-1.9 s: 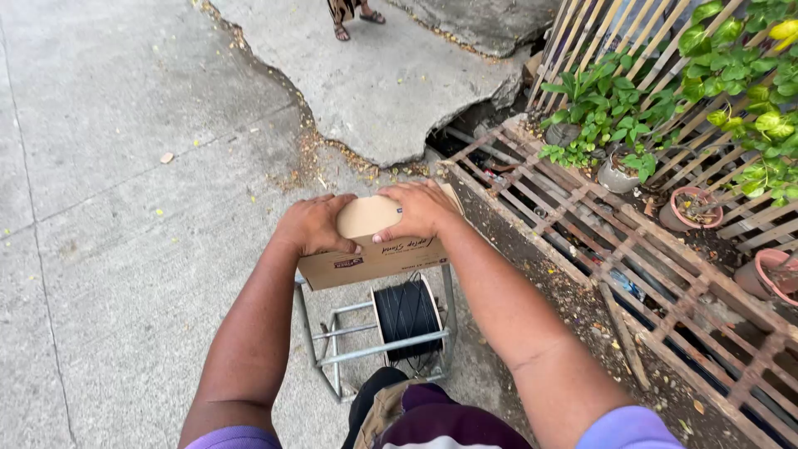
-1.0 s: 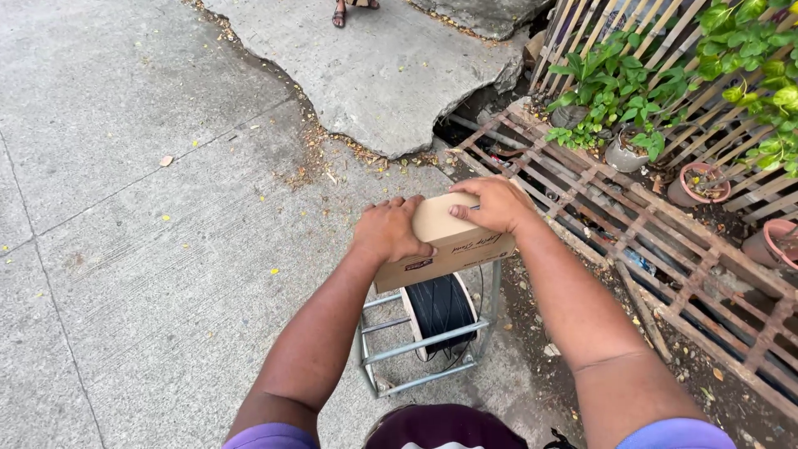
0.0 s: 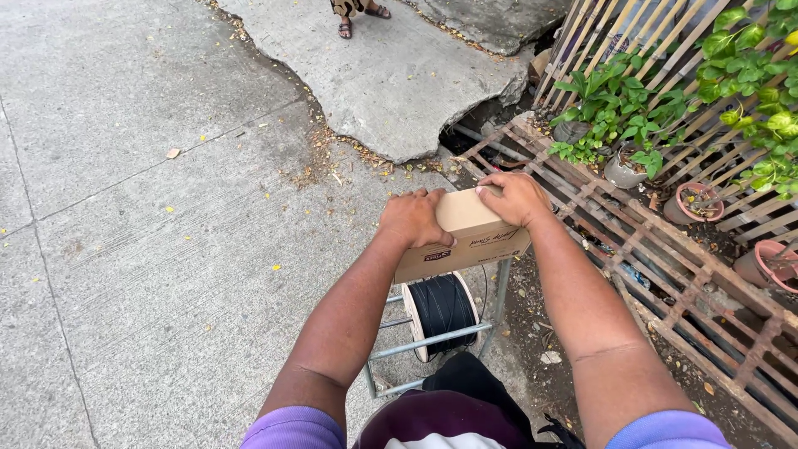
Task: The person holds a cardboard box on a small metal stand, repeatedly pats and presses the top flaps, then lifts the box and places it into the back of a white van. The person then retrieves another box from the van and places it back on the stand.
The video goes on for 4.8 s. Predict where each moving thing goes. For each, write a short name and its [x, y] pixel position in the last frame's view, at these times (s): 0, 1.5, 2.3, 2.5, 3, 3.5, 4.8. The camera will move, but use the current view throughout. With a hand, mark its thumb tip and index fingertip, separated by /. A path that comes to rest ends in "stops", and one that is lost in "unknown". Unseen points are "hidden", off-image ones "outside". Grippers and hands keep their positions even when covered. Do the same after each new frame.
brown cardboard laptop stand box: [459, 231] [436, 223] [472, 206] [458, 223] [469, 222] [472, 216] [452, 210]
left hand: [452, 248]/[440, 192] [538, 267]/[550, 250] [517, 334]/[554, 322] [507, 329]/[538, 325] [481, 235]/[451, 177] [476, 228]/[440, 186] [450, 223]/[417, 177]
right hand: [479, 193]/[482, 186] [485, 201]/[486, 188] [507, 176]/[516, 161] [489, 188]/[493, 178] [492, 187]/[495, 180] [490, 182]/[494, 177] [507, 210]/[515, 135]

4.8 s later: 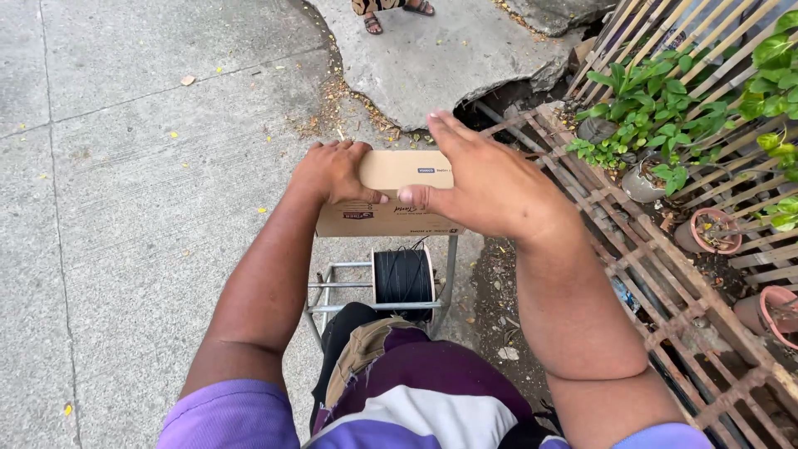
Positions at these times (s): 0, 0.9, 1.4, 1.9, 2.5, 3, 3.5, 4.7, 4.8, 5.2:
brown cardboard laptop stand box: [393, 193] [400, 190] [389, 184] [393, 182] [379, 185] stops
left hand: [385, 207]/[364, 152] [386, 204]/[365, 150] [380, 201]/[356, 147] [385, 201]/[360, 149] [380, 139]/[362, 124] unknown

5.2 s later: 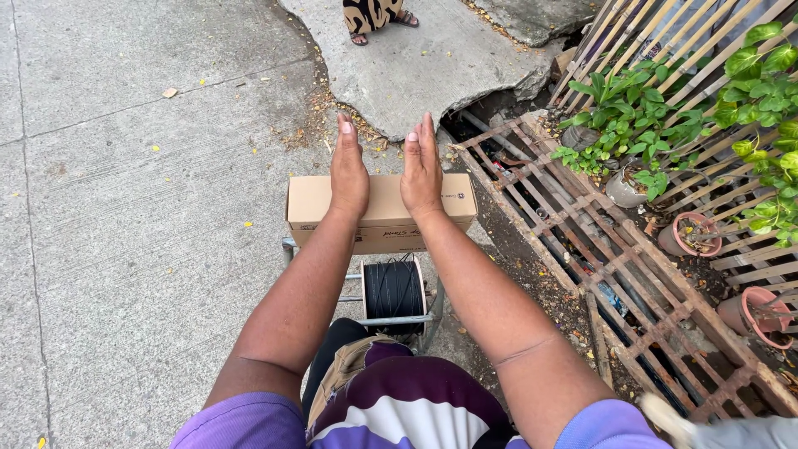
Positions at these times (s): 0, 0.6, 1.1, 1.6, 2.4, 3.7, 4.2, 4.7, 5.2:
brown cardboard laptop stand box: [382, 212] [385, 213] [381, 214] [371, 219] [368, 208] [368, 205] [358, 210] [358, 209] [365, 205]
left hand: [344, 126]/[339, 114] [347, 127]/[341, 117] [342, 135]/[331, 113] [323, 135]/[311, 115] [313, 134]/[309, 108] [337, 137]/[320, 125] unknown
right hand: [413, 135]/[429, 113] [416, 135]/[431, 115] [408, 161]/[444, 41] unknown

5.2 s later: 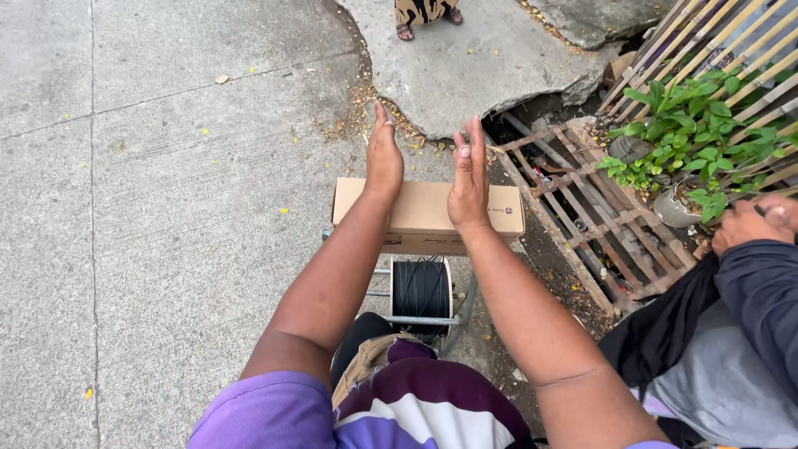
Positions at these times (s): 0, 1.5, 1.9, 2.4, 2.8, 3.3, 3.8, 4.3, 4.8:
left hand: [387, 120]/[377, 98] [390, 114]/[378, 96] [390, 115]/[379, 97] [368, 146]/[344, 128] [394, 125]/[367, 99] [427, 136]/[398, 97] [415, 129]/[390, 98] [419, 131]/[400, 102] [447, 158]/[442, 150]

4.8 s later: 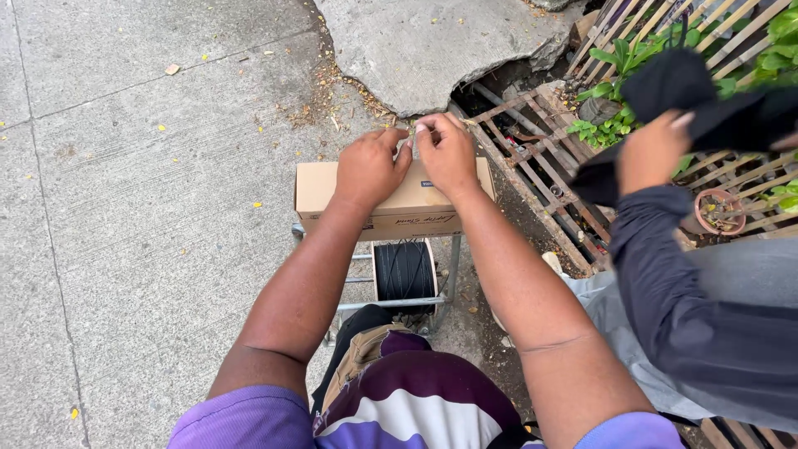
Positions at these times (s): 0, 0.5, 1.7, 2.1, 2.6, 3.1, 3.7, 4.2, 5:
left hand: [409, 146]/[403, 138] [395, 142]/[390, 139] [401, 145]/[390, 142] [400, 145]/[391, 142] [399, 146]/[391, 143] [400, 146]/[391, 144] [398, 147]/[388, 144] [399, 148]/[389, 144] [402, 146]/[396, 140]
right hand: [419, 132]/[419, 127] [406, 171]/[415, 156] [404, 169]/[417, 154] [402, 170]/[418, 157] [404, 174]/[417, 161] [406, 173]/[418, 151] [404, 173]/[412, 160] stops

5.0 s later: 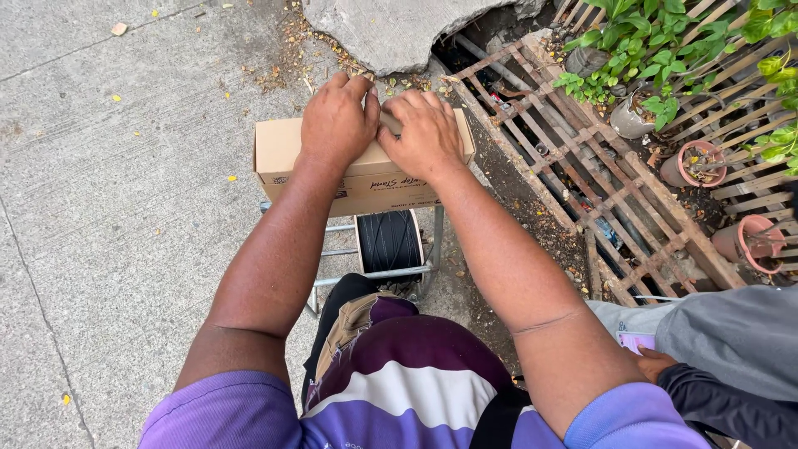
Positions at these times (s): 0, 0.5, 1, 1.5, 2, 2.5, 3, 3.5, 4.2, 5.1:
left hand: [374, 95]/[367, 88] [376, 101]/[375, 85] [378, 103]/[389, 61] [379, 98]/[381, 43] [380, 101]/[383, 46] [386, 98]/[386, 47] [384, 109]/[390, 55] [378, 114]/[396, 58] stops
right hand: [380, 128]/[389, 107] [380, 136]/[391, 110] [379, 139]/[388, 110] [378, 138]/[393, 126] [376, 144]/[384, 110] [378, 142]/[384, 123] [379, 139]/[390, 120] [381, 140]/[394, 129] [388, 138]/[392, 129] [384, 136]/[388, 119]

